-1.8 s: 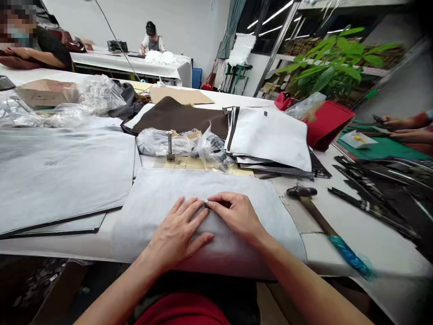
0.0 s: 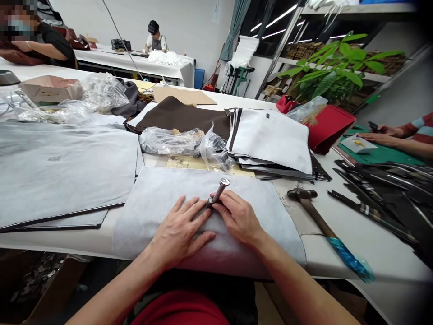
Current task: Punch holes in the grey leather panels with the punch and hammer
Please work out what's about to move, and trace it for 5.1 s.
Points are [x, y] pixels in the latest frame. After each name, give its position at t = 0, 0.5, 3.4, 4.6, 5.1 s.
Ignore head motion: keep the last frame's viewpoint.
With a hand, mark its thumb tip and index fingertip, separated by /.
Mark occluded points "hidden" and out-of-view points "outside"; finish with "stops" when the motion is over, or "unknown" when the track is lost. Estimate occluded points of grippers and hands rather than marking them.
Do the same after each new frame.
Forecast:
metal punch: [219, 192] [216, 193] hidden [170, 144] [170, 144]
grey leather panel with brown reverse: [208, 219] [208, 219] [281, 161] [275, 136] [275, 136]
grey leather panel with brown reverse: [61, 172] [61, 172] [61, 172] [5, 172] [36, 189]
small black patch: [210, 206] hidden [292, 121] hidden hidden
left hand: [213, 233]/[213, 209] [207, 210]/[207, 198] [330, 62]/[321, 69] [99, 207]/[110, 206] [109, 236]/[125, 212]

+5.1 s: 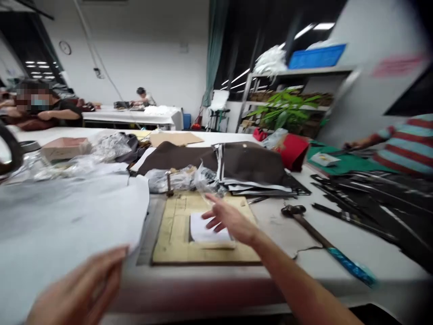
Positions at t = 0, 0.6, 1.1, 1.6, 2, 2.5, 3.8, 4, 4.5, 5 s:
grey leather panel with brown reverse: [64, 235] [204, 268] [212, 244] [206, 242] stops
small silver metal plate: hidden hidden hidden hidden hidden [186, 180] [207, 224] stops
left hand: [122, 274]/[137, 246] [155, 234]/[152, 242] [210, 228]/[210, 207] [225, 267]/[215, 228] [213, 243]/[211, 226] [220, 260]/[209, 234] [217, 256]/[209, 231] stops
right hand: [212, 202]/[204, 193] [272, 293]/[263, 274] [221, 254]/[209, 231] [172, 173]/[172, 174] [169, 178]/[172, 178] [187, 178]/[188, 178] [213, 231]/[205, 224] [215, 234]/[208, 223] [215, 223]/[208, 216] [208, 182]/[207, 180]

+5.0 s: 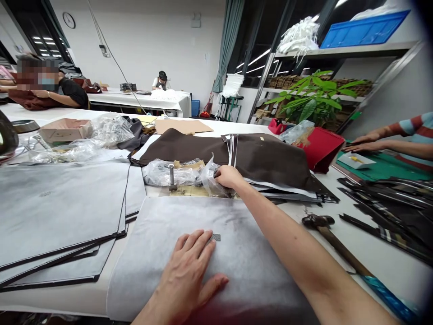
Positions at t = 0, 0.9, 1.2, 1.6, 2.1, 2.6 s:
small black patch: hidden [219, 193] [213, 233] [215, 236] stops
right hand: [215, 181]/[215, 178] [222, 195]/[220, 191] [220, 236]/[211, 232] [219, 238]/[214, 234] [222, 237]/[213, 233] [218, 231]/[209, 226]

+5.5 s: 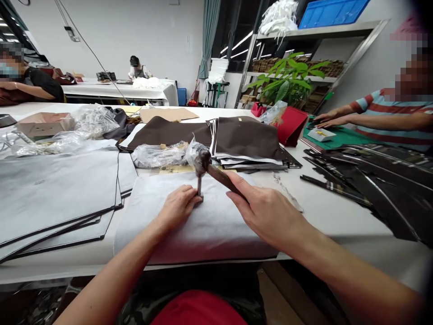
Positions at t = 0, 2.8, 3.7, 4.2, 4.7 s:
metal punch: [200, 185] [163, 157] stops
hammer with blue-wrapped handle: [233, 186] hidden [286, 198] stops
grey leather panel with brown reverse: [47, 194] [4, 199] [205, 217] [202, 215] [202, 215]
left hand: [201, 199]/[197, 204] [75, 213]/[90, 208] [182, 173]/[182, 174] [205, 238]/[206, 204] [196, 214]/[203, 205]
right hand: [232, 198]/[225, 176] [191, 190]/[191, 179] [238, 195]/[239, 178] [193, 173]/[188, 172] [158, 158]/[162, 158]

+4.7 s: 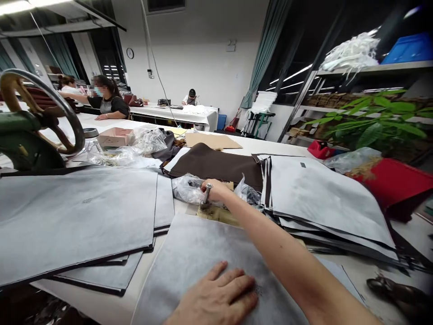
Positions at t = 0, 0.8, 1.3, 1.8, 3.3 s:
small silver metal plate: hidden [257, 285] [248, 282] [247, 281] [254, 291]
left hand: [245, 312]/[256, 297] outside/[259, 304] outside/[254, 299] stops
right hand: [198, 193]/[203, 193] [269, 278]/[255, 280] [255, 294]/[249, 280] [258, 294]/[248, 281] [269, 302]/[257, 298]

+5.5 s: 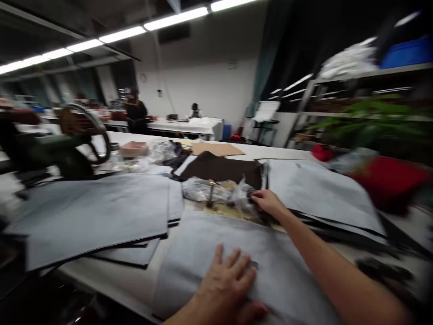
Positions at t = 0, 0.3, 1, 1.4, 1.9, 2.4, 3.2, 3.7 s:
metal punch: [210, 194] [210, 194] [210, 194] [210, 194] [210, 194] [210, 194] [263, 250] [259, 254]
small black patch: hidden [257, 196] [262, 271] [258, 266] stops
left hand: [270, 315]/[262, 272] [271, 314]/[262, 279] [263, 306]/[257, 274] [264, 307]/[258, 275] [263, 308]/[258, 273] [267, 309]/[260, 273] [265, 309]/[259, 273] [255, 292]/[254, 272]
right hand: [249, 192]/[250, 193] [256, 193]/[255, 195] [261, 274]/[255, 267] [266, 270]/[258, 269] [265, 275]/[257, 272] [226, 216]/[222, 207] [261, 266]/[253, 260] [257, 268]/[252, 266]

